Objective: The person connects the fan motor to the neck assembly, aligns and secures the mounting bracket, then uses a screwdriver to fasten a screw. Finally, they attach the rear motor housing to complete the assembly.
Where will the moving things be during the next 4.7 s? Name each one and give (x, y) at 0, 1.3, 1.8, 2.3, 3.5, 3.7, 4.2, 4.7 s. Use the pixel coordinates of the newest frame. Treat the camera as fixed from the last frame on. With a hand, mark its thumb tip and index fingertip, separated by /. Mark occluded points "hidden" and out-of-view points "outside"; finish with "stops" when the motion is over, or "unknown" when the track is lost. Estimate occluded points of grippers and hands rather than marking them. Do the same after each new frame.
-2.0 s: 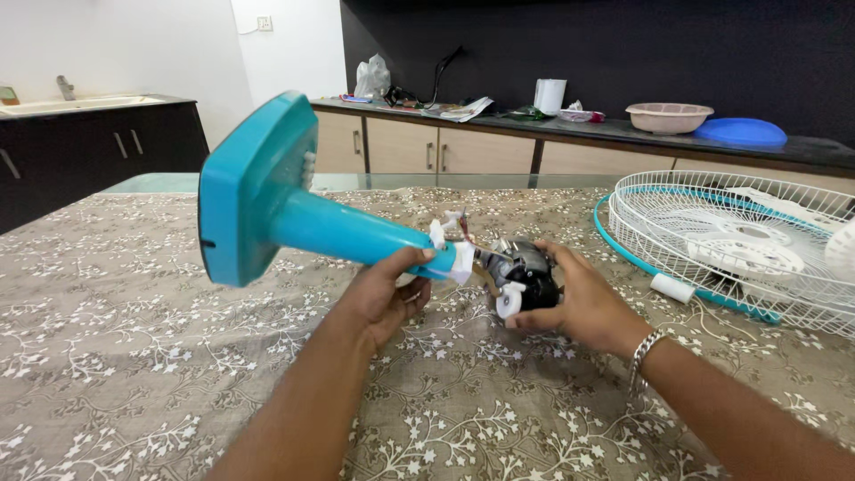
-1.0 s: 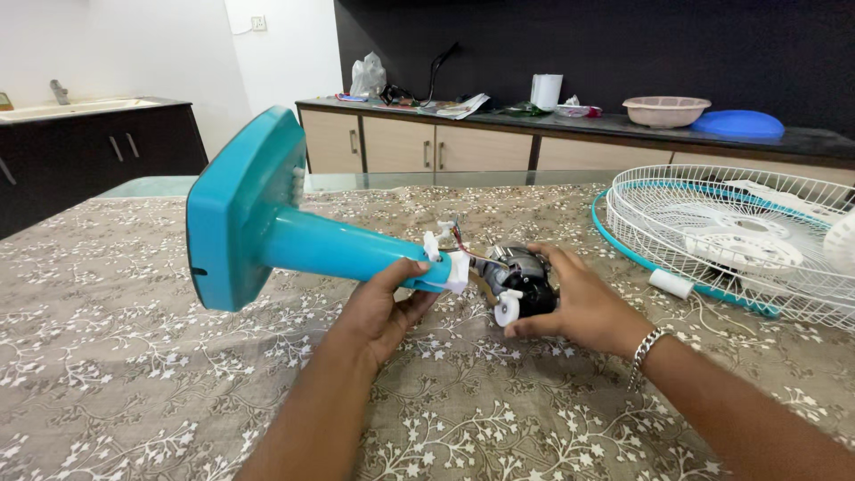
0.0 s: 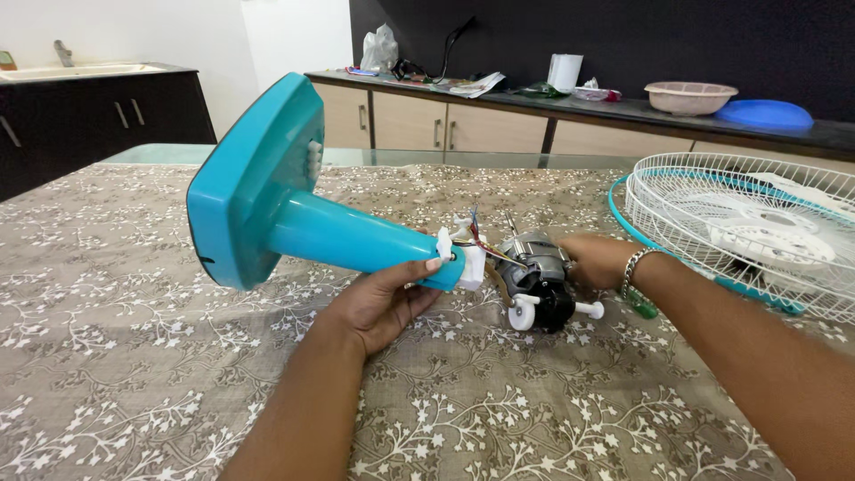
right hand: (570, 276)/(557, 260) (553, 221)/(549, 223) (459, 257)/(450, 248) (455, 267)/(444, 258) (454, 249)/(453, 237) (457, 248)/(454, 235) (457, 267)/(453, 250) (453, 265)/(454, 246)

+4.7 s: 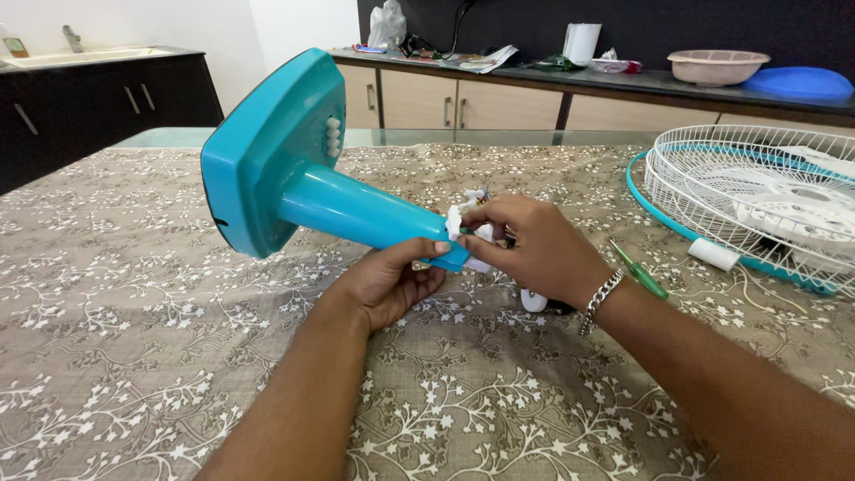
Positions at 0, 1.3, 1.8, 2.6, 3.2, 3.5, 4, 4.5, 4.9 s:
right hand: (463, 245)/(464, 225) (466, 249)/(459, 227) (465, 245)/(460, 223) (465, 242)/(481, 223) (466, 253)/(472, 224) (467, 254)/(477, 232) (466, 249)/(489, 243) (462, 262)/(467, 222) (464, 260)/(466, 220)

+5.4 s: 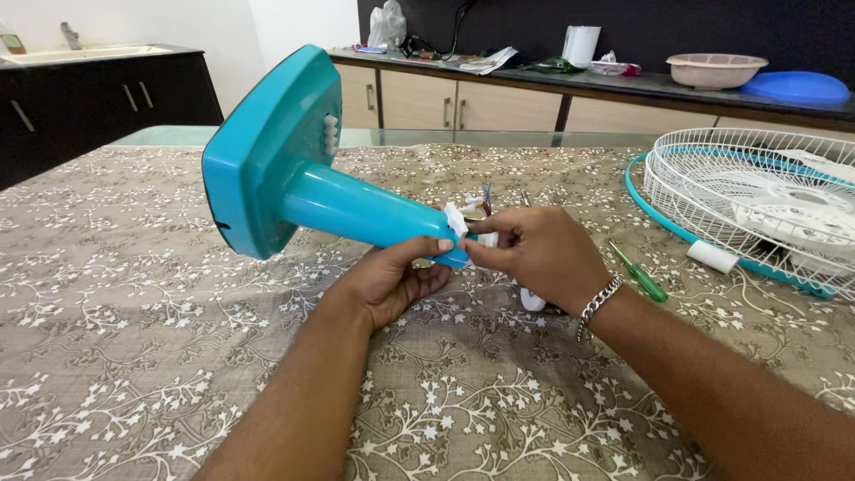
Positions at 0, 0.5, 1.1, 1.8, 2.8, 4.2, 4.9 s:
teal fan stand with base: (307, 187) (307, 188) (309, 187) (311, 190) (310, 189) (304, 188) (232, 165)
metal fan motor: (544, 297) (544, 297) (544, 297) (544, 297) (544, 297) (546, 239) (580, 201)
left hand: (444, 244)/(445, 231) (443, 245)/(444, 231) (444, 246)/(445, 230) (444, 246)/(446, 234) (446, 245)/(446, 234) (458, 237)/(429, 217) (424, 145)/(401, 138)
right hand: (466, 253)/(475, 232) (466, 252)/(472, 220) (465, 254)/(475, 230) (464, 259)/(473, 224) (460, 258)/(471, 220) (543, 269)/(562, 210) (590, 121)/(584, 177)

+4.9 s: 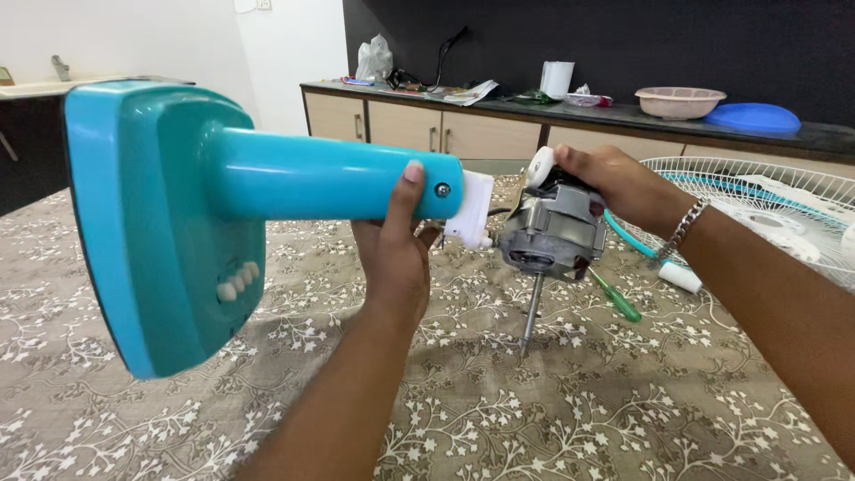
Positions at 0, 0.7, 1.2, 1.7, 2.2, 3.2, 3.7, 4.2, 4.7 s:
teal fan stand with base: (234, 194) (280, 223) (279, 225) (279, 229) (279, 233) (271, 227) stops
metal fan motor: (554, 224) (546, 260) (520, 290) stops
green screwdriver: (613, 295) (613, 295) (613, 295) (620, 287) (514, 213) (497, 198) (483, 217) stops
left hand: (413, 175)/(392, 167) (443, 224)/(400, 230) (437, 220)/(387, 232) (417, 225)/(385, 234) (418, 229)/(400, 234) (403, 224)/(415, 228) stops
right hand: (565, 151)/(563, 202) (522, 204)/(530, 247) (551, 205)/(561, 229) (598, 274)/(601, 268) (505, 215)/(490, 195) (505, 172)/(491, 174) (480, 199)/(477, 195) stops

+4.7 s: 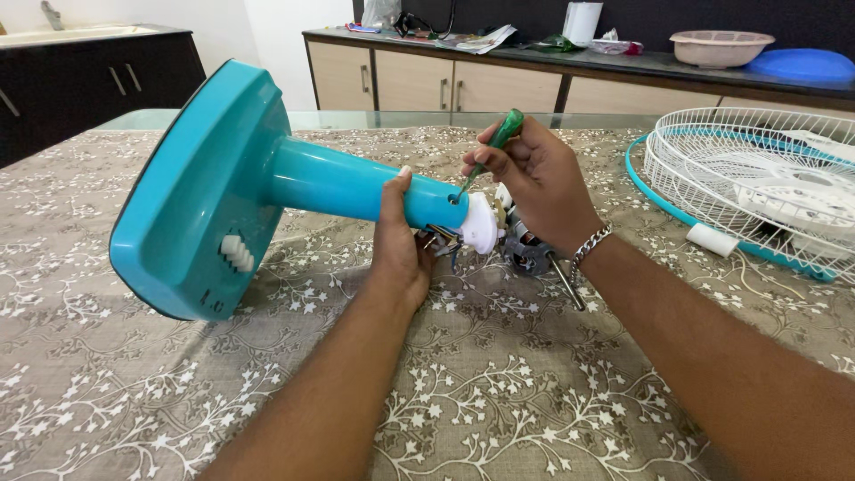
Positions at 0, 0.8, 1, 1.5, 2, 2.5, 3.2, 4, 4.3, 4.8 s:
green screwdriver: (490, 151) (468, 154) (468, 155) (472, 161) stops
right hand: (486, 152)/(483, 145) (469, 149)/(458, 112) (469, 148)/(458, 106) (460, 158)/(451, 127) (471, 148)/(454, 101) (475, 138)/(465, 94) (474, 157)/(466, 101) (469, 170)/(463, 135) (475, 159)/(467, 98) (472, 155)/(459, 109)

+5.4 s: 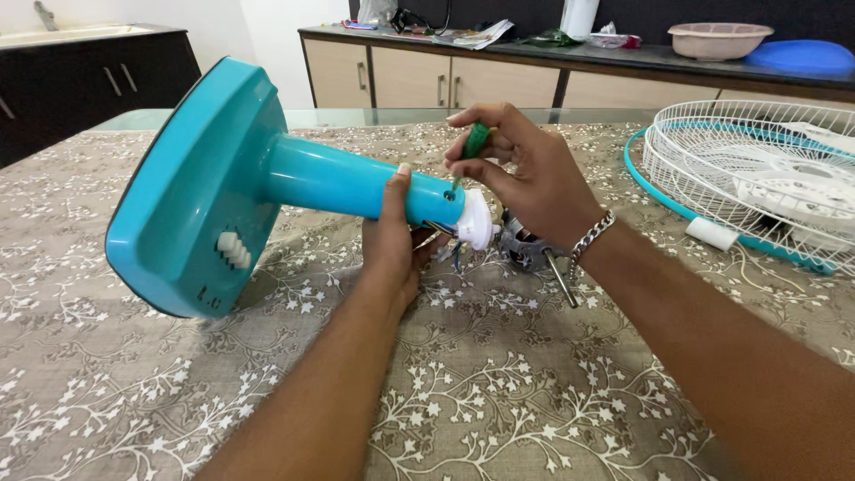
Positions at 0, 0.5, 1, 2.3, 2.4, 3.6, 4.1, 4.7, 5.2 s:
right hand: (462, 170)/(455, 124) (461, 167)/(447, 113) (467, 161)/(469, 125) (461, 150)/(467, 91) (457, 152)/(456, 89) (457, 162)/(468, 88) (463, 164)/(448, 123) (456, 157)/(457, 135) (462, 162)/(449, 103)

